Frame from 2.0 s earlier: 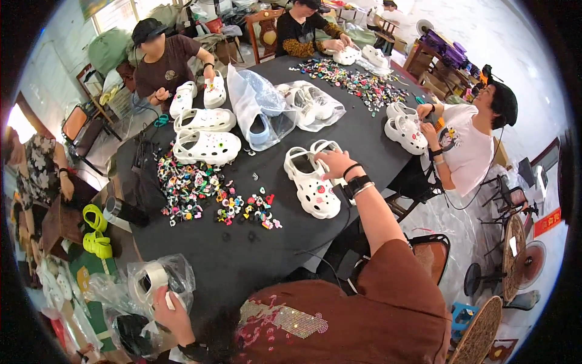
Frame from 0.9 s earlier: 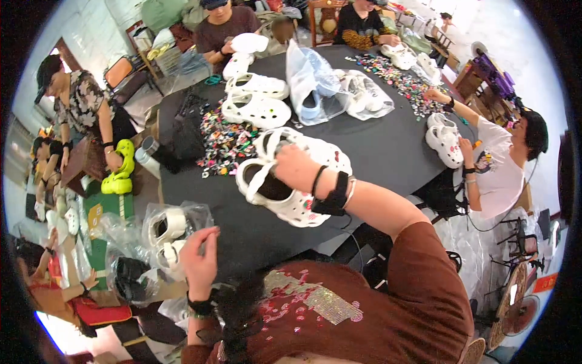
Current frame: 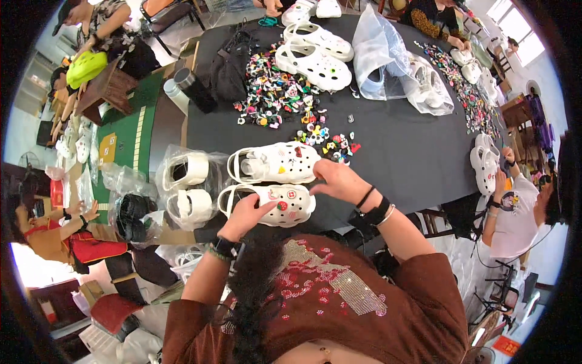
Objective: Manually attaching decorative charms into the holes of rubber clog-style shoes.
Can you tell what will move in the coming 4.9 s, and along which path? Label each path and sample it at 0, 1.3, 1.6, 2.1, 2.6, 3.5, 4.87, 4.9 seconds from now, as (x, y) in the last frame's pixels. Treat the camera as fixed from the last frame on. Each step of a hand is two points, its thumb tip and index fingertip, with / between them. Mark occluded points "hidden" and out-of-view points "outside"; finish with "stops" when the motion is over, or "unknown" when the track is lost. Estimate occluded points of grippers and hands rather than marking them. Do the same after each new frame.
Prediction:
left hand: (272, 203)/(266, 199) (276, 204)/(281, 194) (274, 202)/(280, 193) (259, 194)/(254, 199) (259, 165)/(256, 162) (277, 158)/(275, 163) stops
right hand: (311, 188)/(317, 174) (290, 195)/(294, 193) (300, 182)/(303, 185) (353, 152)/(359, 159) (358, 149)/(366, 153) (282, 162)/(290, 149) (302, 125)/(305, 130) (305, 124)/(307, 130)

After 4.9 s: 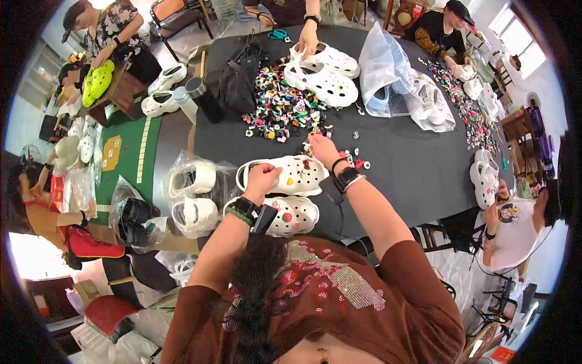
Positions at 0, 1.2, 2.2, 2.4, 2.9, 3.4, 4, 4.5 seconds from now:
white clog with strawberry charm: (286, 217) (286, 217) (277, 218) (278, 219) (231, 201) (151, 189) (142, 151) (159, 131)
white clog with yellow and dark red charms: (286, 177) (283, 176) (282, 176) (278, 177) (220, 147) (129, 159) (122, 136) (137, 129)
left hand: (281, 170)/(277, 174) (249, 214)/(245, 185) (245, 201)/(248, 193) (246, 205)/(246, 200) (196, 199)/(196, 189) (132, 205)/(127, 201) (125, 164)/(122, 162) (155, 144)/(141, 144)
right hand: (308, 139)/(310, 145) (365, 172)/(372, 165) unknown

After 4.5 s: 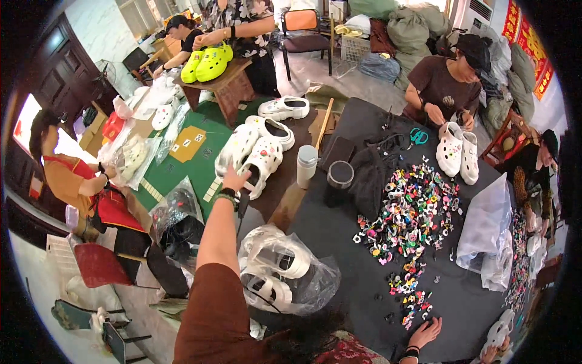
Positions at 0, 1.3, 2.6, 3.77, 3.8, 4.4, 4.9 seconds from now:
white clog with strawberry charm: (262, 165) (264, 177) stops
white clog with yellow and dark red charms: (238, 148) (235, 167) stops
white clog with green lettering charm: (282, 256) (281, 258) (312, 318) (349, 339) (350, 342) (344, 362) (356, 322)
white clog with forward strap and green charms: (266, 288) (268, 287) (327, 278) (380, 284) (379, 285) (365, 306) (392, 274)
clear plastic bag: (286, 271) (288, 276) (340, 304) (349, 303) (348, 303) (285, 267) (231, 246)
left hand: (249, 173)/(233, 161) (270, 265)/(265, 262) (312, 333)/(319, 315) (276, 280)/(286, 280) (276, 281)/(290, 281) (235, 262)/(240, 258) (188, 270)/(189, 265)
right hand: (429, 322)/(436, 318) (428, 314)/(436, 309) (334, 299)/(337, 295) (398, 333)/(399, 330) (400, 333)/(401, 331) (396, 345)/(393, 341) (394, 323)/(400, 319)

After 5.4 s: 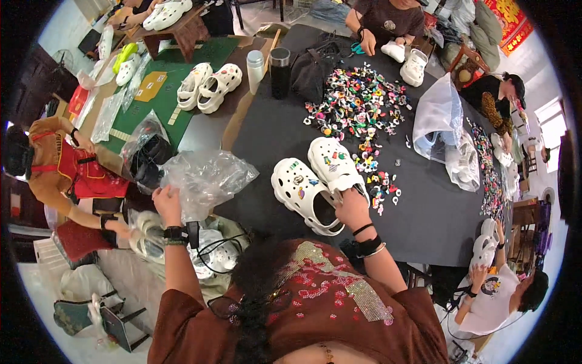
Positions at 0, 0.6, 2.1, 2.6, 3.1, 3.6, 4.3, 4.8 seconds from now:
white clog with green lettering charm: (303, 193) (303, 193) (286, 167) (288, 161) (306, 162) stops
white clog with forward strap and green charms: (336, 170) (342, 172) (326, 170) (324, 176) (301, 202) stops
clear plastic bag: (206, 180) (184, 132) (176, 220) stops
left hand: (174, 189)/(167, 186) (147, 124)/(136, 124) (285, 189)/(282, 180) (309, 186)/(300, 177) (282, 181)/(289, 173) (269, 172)/(282, 163) (281, 189)/(278, 179) (289, 174)/(281, 164)
right hand: (337, 204)/(343, 199) (340, 206)/(348, 204) (318, 197)/(320, 194) (332, 207)/(334, 194) (322, 229)/(319, 223) (332, 227)/(333, 224) (325, 226)/(333, 224) (321, 202)/(334, 198)

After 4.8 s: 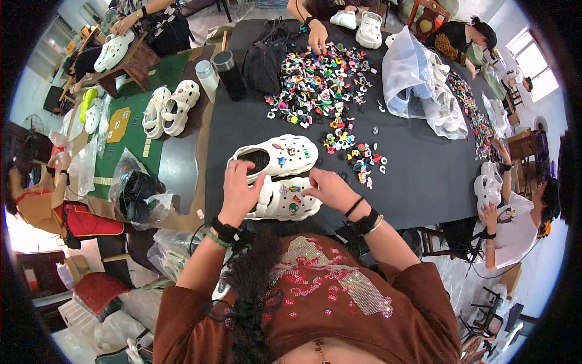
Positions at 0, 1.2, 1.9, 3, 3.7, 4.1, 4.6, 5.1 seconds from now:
left hand: (262, 175)/(252, 168) (278, 158)/(271, 169) (278, 161)/(277, 171) (281, 168)/(280, 167) stops
right hand: (304, 193)/(316, 185) (282, 171)/(287, 161) (287, 165)/(287, 162) (282, 159)/(286, 159) (284, 173)/(289, 161) (285, 166)/(288, 164) (282, 162)/(287, 163) (283, 160)/(289, 160)

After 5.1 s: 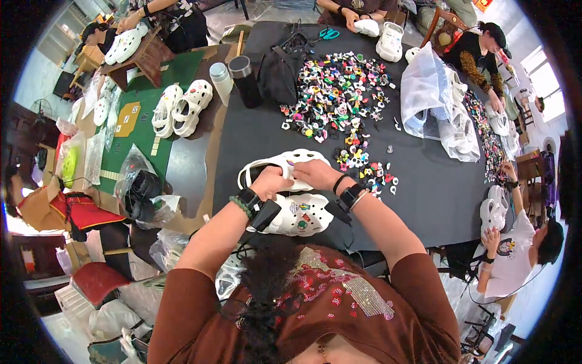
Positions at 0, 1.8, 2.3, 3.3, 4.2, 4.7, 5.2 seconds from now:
left hand: (294, 185)/(291, 184) (288, 208)/(289, 200) (288, 211)/(291, 201) (235, 185)/(231, 180) (246, 200)/(239, 192) (219, 211)/(213, 207) (216, 214)/(212, 212)
right hand: (295, 175)/(300, 174) (294, 215)/(296, 203) (292, 202)/(293, 200) (377, 157)/(385, 148) (376, 175)/(379, 172) (365, 145)/(372, 151) (291, 201)/(261, 192)

